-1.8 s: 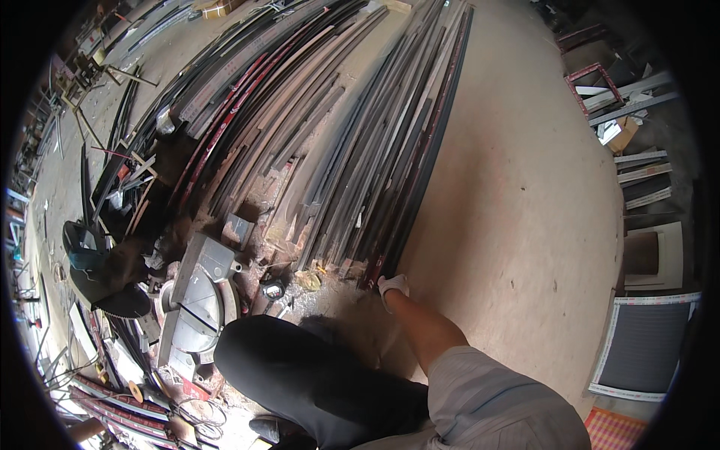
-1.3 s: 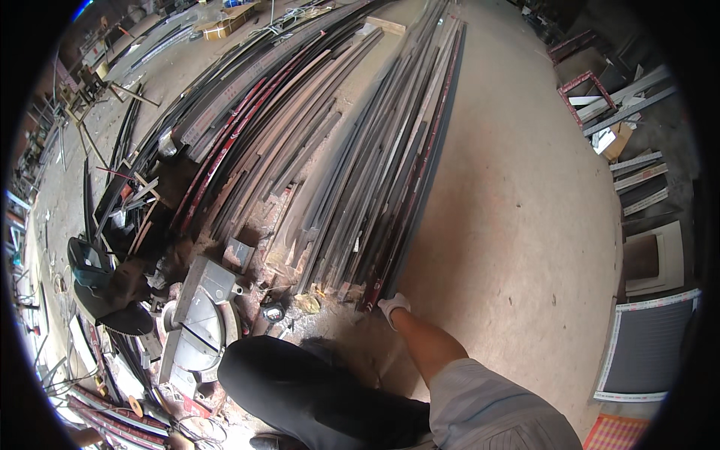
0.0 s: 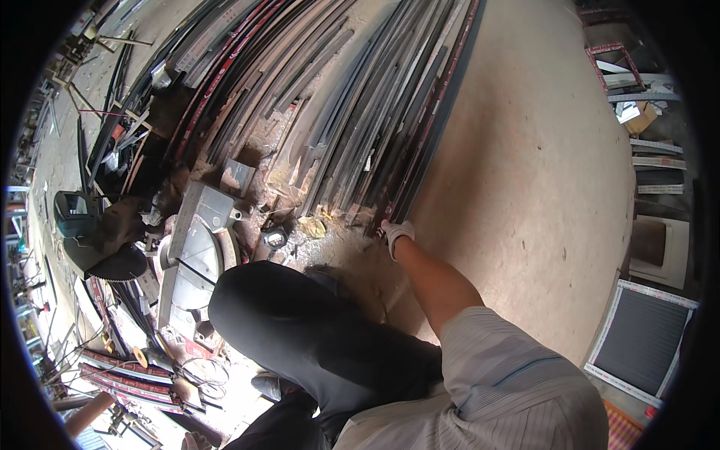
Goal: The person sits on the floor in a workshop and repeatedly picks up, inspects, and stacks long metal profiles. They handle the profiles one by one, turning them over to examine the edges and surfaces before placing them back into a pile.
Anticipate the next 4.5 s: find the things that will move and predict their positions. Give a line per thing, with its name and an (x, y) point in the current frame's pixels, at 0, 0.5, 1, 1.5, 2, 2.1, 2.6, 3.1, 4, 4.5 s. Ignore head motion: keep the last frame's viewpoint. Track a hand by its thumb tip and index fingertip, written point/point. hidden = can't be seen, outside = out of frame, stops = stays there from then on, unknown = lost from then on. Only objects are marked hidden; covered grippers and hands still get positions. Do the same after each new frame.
wide dark metal profile with red film: (435, 106) (466, 93) (485, 84) (473, 95) (466, 106) (468, 111) (453, 130) (457, 124) (510, 65) (464, 53)
slim dark metal profile with red film: (446, 110) (475, 101) (492, 93) (491, 108) (513, 136) (522, 146) (504, 168) (519, 174) (649, 119) (526, 115)
left hand: (187, 431)/(195, 432) (186, 426)/(195, 425) (181, 418)/(187, 419) (159, 346)/(168, 344) (353, 249)/(346, 224) (370, 236)/(367, 221) (374, 230)/(377, 231) (376, 229)/(374, 223) (365, 211)/(367, 195) (317, 195)/(331, 180)
right hand: (382, 218)/(402, 225) (409, 231)/(413, 234) (417, 233)/(415, 230) (412, 207)/(402, 207) (423, 206)/(407, 195) (427, 206)/(409, 199) (420, 202)/(407, 217) (424, 209)/(401, 221) (386, 209)/(366, 224) (393, 245)/(382, 258)

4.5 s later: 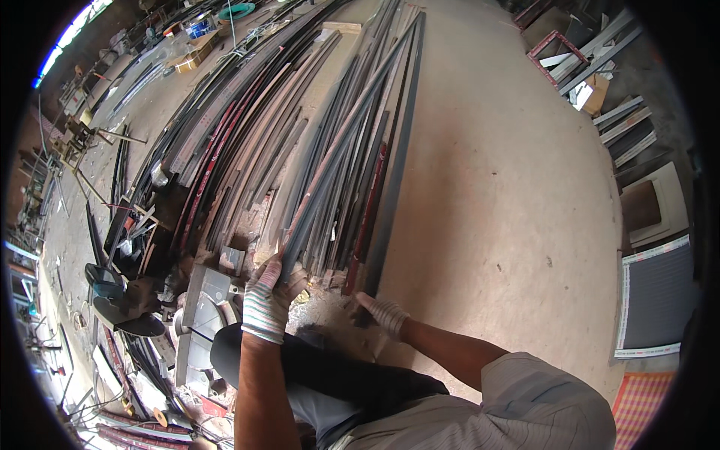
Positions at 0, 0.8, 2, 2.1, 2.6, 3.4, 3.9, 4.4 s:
wide dark metal profile with red film: (343, 137) (358, 159) (372, 142) (372, 148) (347, 184) (328, 217) (332, 211) (334, 229)
slim dark metal profile with red film: (398, 163) (415, 164) (415, 164) (415, 164) (415, 164) (376, 214) (335, 240) (343, 243)
left hand: (276, 260)/(287, 249) (324, 282)/(318, 266) (311, 282)/(335, 289) (319, 284)/(336, 288) (327, 299)/(318, 293) (320, 298)/(311, 295) (324, 293)/(313, 289) (294, 277)/(315, 290)
right hand: (359, 294)/(357, 308) (368, 219)/(349, 229) (328, 217)/(329, 221) (328, 222)/(335, 228) (378, 277)/(391, 277) (380, 313)/(384, 308) (372, 296)/(357, 287) (372, 278)/(352, 270)

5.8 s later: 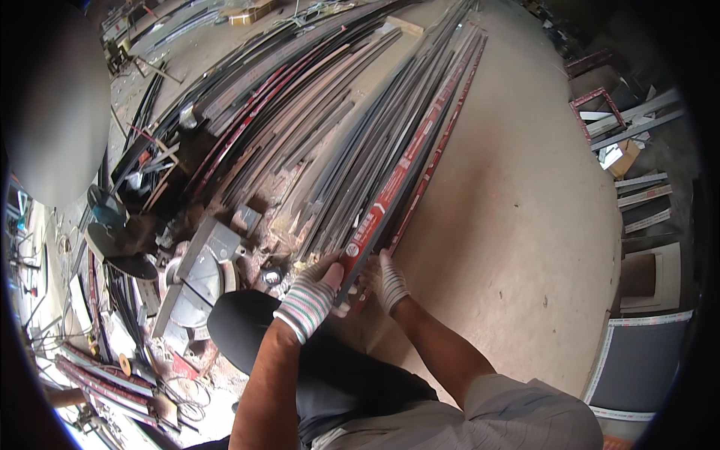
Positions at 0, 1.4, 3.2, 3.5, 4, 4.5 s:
wide dark metal profile with red film: (411, 157) (403, 181) (394, 181) (395, 181) (397, 172) (396, 172)
slim dark metal profile with red film: (433, 163) (391, 191) stops
left hand: (340, 266)/(343, 257) (333, 251)/(361, 275) (338, 252)/(355, 281) (335, 250)/(356, 281) (324, 244)/(354, 275) (324, 243)/(359, 269)
right hand: (382, 250)/(370, 258) (386, 183)/(400, 186) (381, 192)/(395, 211) (383, 190)/(397, 208) (367, 196)/(370, 200) (365, 195)/(372, 205)

